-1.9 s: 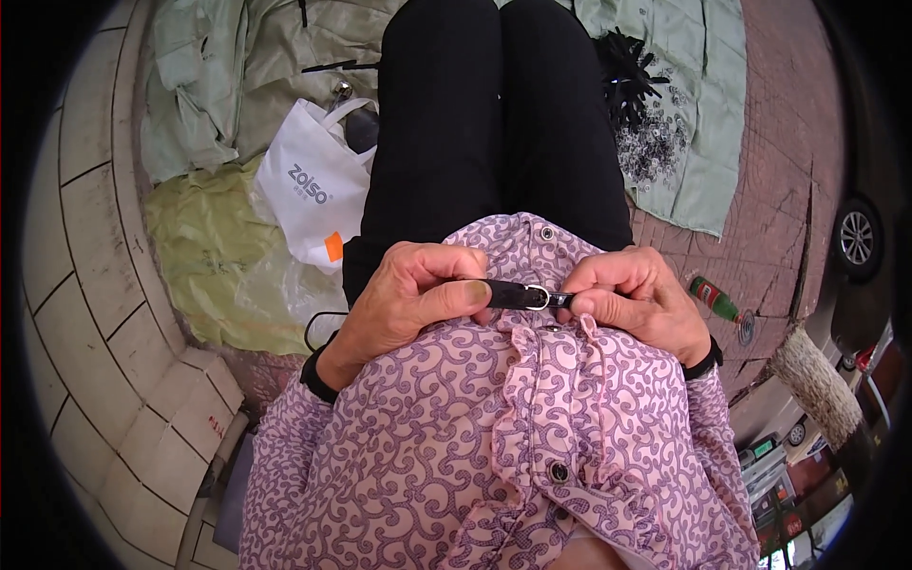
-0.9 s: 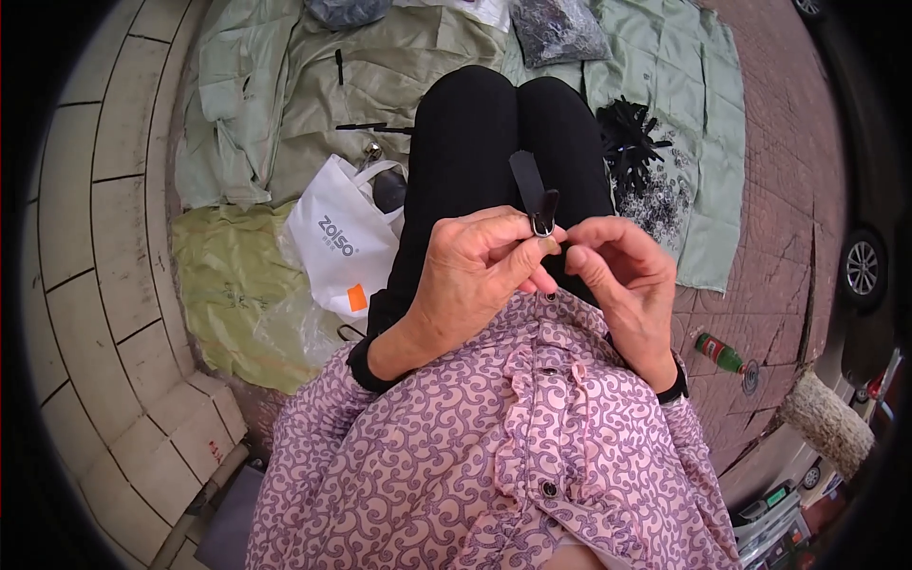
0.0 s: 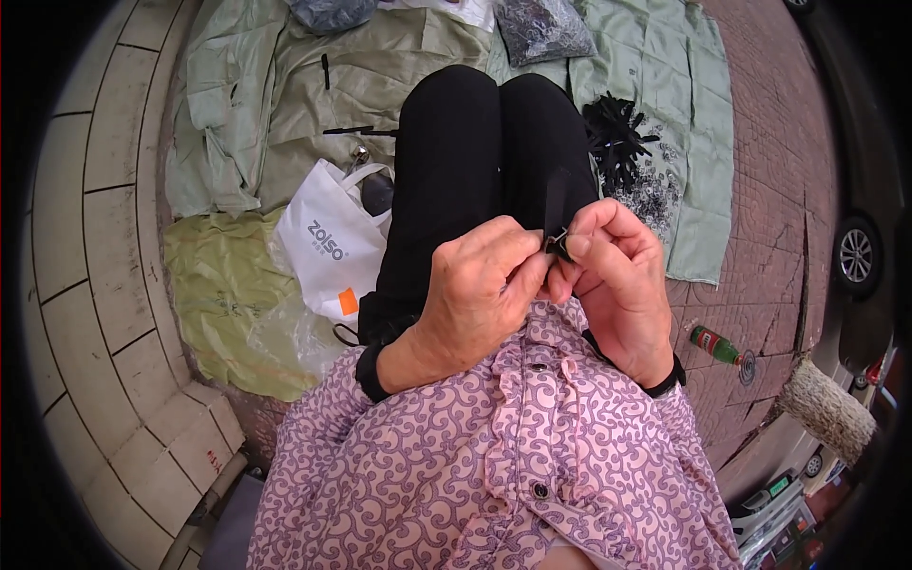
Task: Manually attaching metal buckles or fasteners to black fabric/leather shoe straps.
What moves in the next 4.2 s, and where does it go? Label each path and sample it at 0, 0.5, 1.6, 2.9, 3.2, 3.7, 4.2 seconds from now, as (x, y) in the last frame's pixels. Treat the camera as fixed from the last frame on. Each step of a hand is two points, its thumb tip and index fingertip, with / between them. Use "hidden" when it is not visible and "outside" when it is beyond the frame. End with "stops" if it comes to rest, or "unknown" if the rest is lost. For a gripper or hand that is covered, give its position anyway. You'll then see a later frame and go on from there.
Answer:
black strap with metal buckle: (556, 235) (544, 237) (528, 254) (542, 271) (536, 270) (537, 267) (519, 298)
left hand: (539, 249)/(536, 247) (547, 260)/(544, 262) (541, 288)/(532, 284) (534, 300)/(529, 288) (524, 293)/(520, 289) (521, 289)/(530, 287) (497, 299)/(493, 311)
right hand: (578, 238)/(577, 234) (566, 224)/(572, 228) (544, 261)/(545, 250) (559, 249)/(556, 245) (556, 244)/(552, 242) (567, 256)/(562, 236) (534, 321)/(539, 296)

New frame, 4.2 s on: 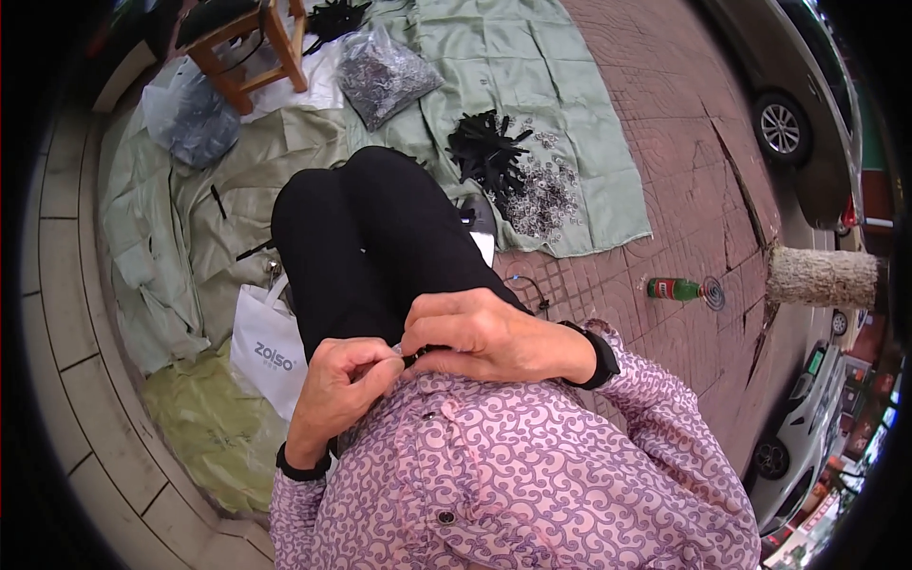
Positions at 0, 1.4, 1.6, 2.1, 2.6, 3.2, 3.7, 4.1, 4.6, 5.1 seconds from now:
black strap with metal buckle: (410, 358) (437, 214) hidden hidden hidden hidden hidden hidden hidden hidden
black shoe strap: hidden hidden (466, 188) (545, 224) (546, 218) (448, 233) (423, 261) (386, 264) (383, 284) (391, 267)
small metal buckle: hidden hidden hidden hidden hidden hidden hidden (361, 307) (365, 296) (382, 294)
left hand: (397, 364)/(399, 375) (314, 292)/(328, 309) (311, 286)/(324, 306) (335, 275)/(347, 295) (338, 266)/(351, 284) (406, 254)/(424, 249) (386, 297)/(397, 282) (347, 305)/(351, 272) (357, 287)/(354, 251) (367, 286)/(379, 264)
right hand: (425, 374)/(419, 352) (445, 218)/(447, 210) (465, 205)/(467, 201) (531, 230)/(540, 222) (538, 226)/(543, 224) (430, 255)/(429, 236) (414, 294)/(415, 269) (407, 277)/(390, 263) (402, 288)/(378, 255) (406, 280)/(387, 259)

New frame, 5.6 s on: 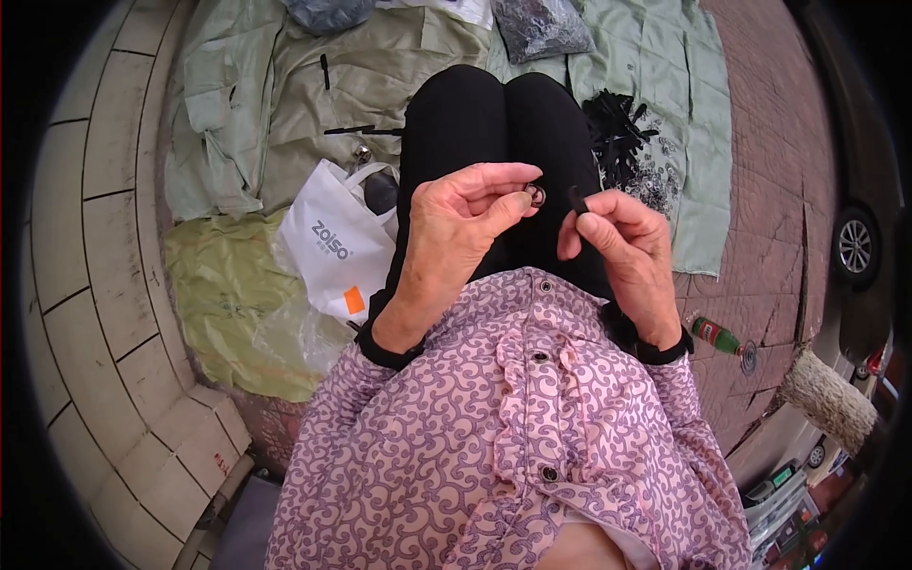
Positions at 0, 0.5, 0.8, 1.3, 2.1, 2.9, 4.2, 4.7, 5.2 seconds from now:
black shoe strap: (579, 207) (577, 216) (577, 227) (577, 233) (560, 239) (565, 263) (547, 348) (544, 346) (564, 276)
small metal buckle: (534, 195) (544, 191) (555, 200) (565, 214) (558, 237) (551, 260) (538, 347) (534, 345) (573, 281)
left hand: (526, 196)/(530, 170) (538, 204)/(537, 166) (539, 206)/(549, 175) (551, 225)/(566, 189) (544, 247)/(558, 216) (539, 252)/(529, 253) (528, 341)/(503, 368) (525, 341)/(505, 363) (500, 262)/(524, 272)
right hand: (585, 214)/(570, 217) (581, 215)/(564, 222) (580, 223)/(564, 228) (581, 231)/(564, 234) (571, 248)/(562, 240) (547, 272)/(555, 250) (539, 362)/(546, 344) (541, 357)/(543, 340) (571, 303)/(565, 273)

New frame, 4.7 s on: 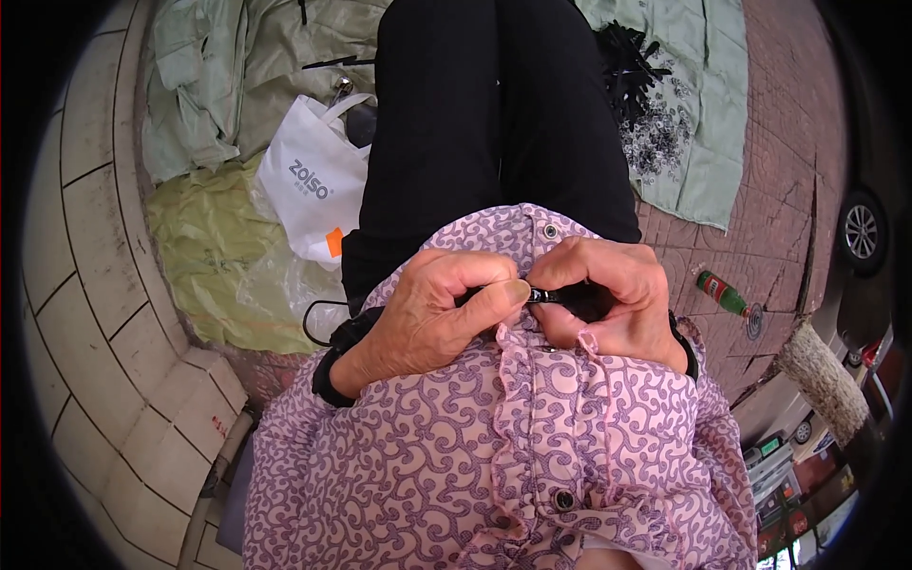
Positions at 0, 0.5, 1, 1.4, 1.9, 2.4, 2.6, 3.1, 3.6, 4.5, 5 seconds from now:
black shoe strap: (546, 296) (575, 209) (602, 195) (606, 198) (612, 197) (617, 215) (615, 238) (612, 239) (602, 247) (553, 166) (553, 202)
small metal buckle: (534, 295) (586, 216) (596, 179) (607, 186) (614, 180) (611, 182) (611, 187) (589, 191) (576, 201) (546, 155) hidden
left hand: (522, 289)/(497, 316) (491, 188)/(522, 202) (585, 155)/(575, 162) (600, 138)/(583, 160) (611, 120)/(593, 154) (608, 147)/(587, 153) (601, 172)/(582, 176) (588, 202)/(580, 185) (563, 214)/(564, 193) (549, 177)/(536, 161) (549, 171)/(534, 152)
right hand: (542, 309)/(546, 289) (583, 245)/(576, 205) (632, 169)/(586, 162) (605, 201)/(622, 169) (608, 195)/(621, 170) (603, 195)/(616, 174) (596, 201)/(607, 181) (599, 198)/(604, 189) (588, 212)/(591, 197) (564, 168)/(558, 151) (542, 164)/(531, 148)

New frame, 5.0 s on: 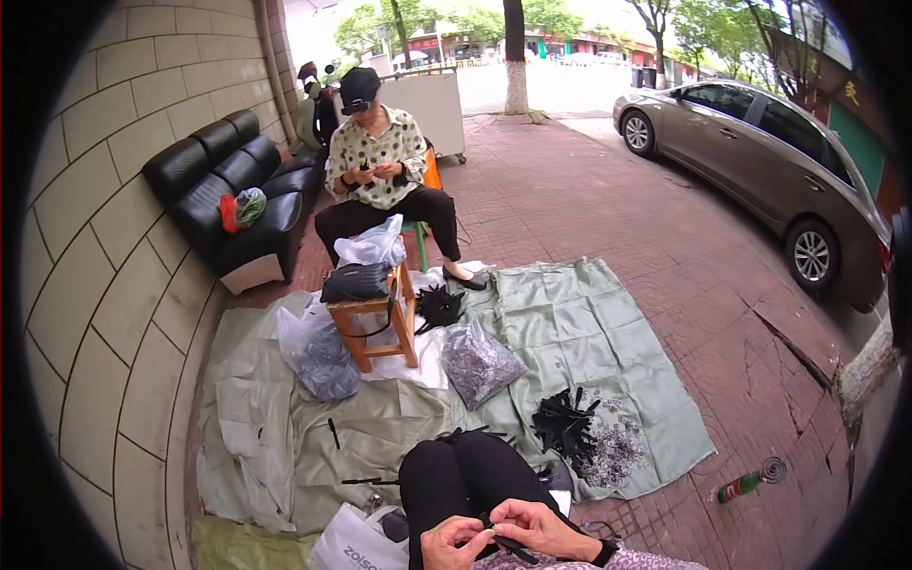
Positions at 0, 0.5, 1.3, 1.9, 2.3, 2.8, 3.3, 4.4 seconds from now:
black shoe strap: (506, 543) (502, 539) (495, 549) (495, 551) (493, 545) (494, 531) (482, 524) outside
small metal buckle: hidden hidden hidden hidden (492, 532) (499, 509) (489, 523) outside
left hand: (492, 531)/(484, 526) (489, 527)/(485, 521) (490, 541)/(489, 533) (494, 545)/(489, 536) (495, 540)/(491, 528) (490, 519)/(490, 508) (486, 526)/(482, 510) outside
right hand: (497, 529)/(491, 523) (494, 523)/(488, 523) (499, 542)/(493, 534) (498, 547)/(494, 538) (496, 536)/(495, 527) (506, 522)/(494, 509) (503, 530)/(496, 520) (514, 564)/(515, 556)

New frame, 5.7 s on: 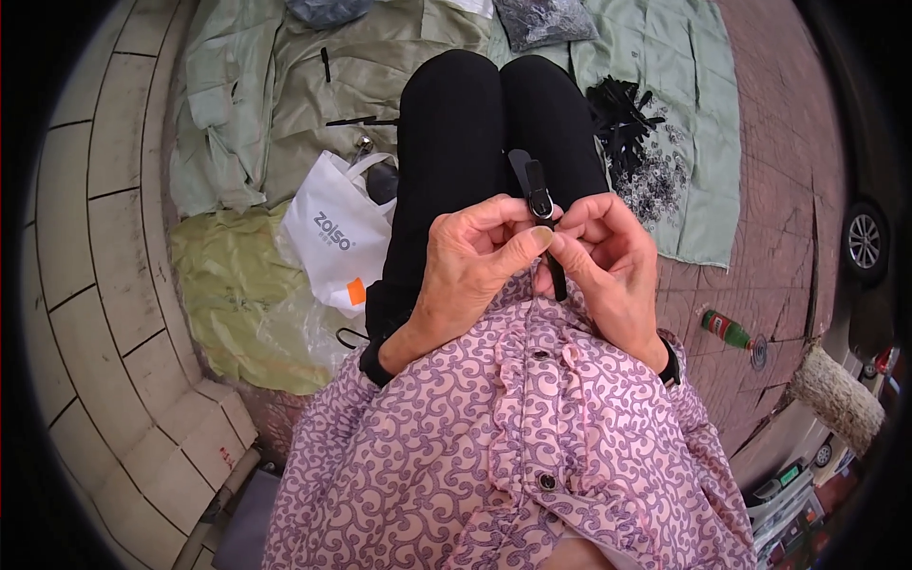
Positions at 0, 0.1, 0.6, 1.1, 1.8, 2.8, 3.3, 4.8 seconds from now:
black shoe strap: (540, 212) (539, 217) (547, 227) (547, 220) (548, 231) (544, 225) (544, 219) (563, 236)
small metal buckle: (543, 211) (539, 214) (547, 216) (554, 220) (558, 238) (554, 231) (554, 222) (570, 242)
left hand: (542, 232)/(553, 224) (544, 230)/(553, 226) (544, 228)/(536, 236) (548, 237)/(535, 231) (538, 240)/(536, 242) (535, 238)/(533, 241) (538, 234)/(534, 238) (553, 253)/(556, 246)
right hand: (559, 232)/(559, 222) (557, 238)/(549, 237) (553, 255)/(550, 262) (588, 215)/(571, 203) (579, 232)/(581, 235) (561, 218)/(571, 226) (575, 209)/(575, 218) (588, 217)/(576, 220)

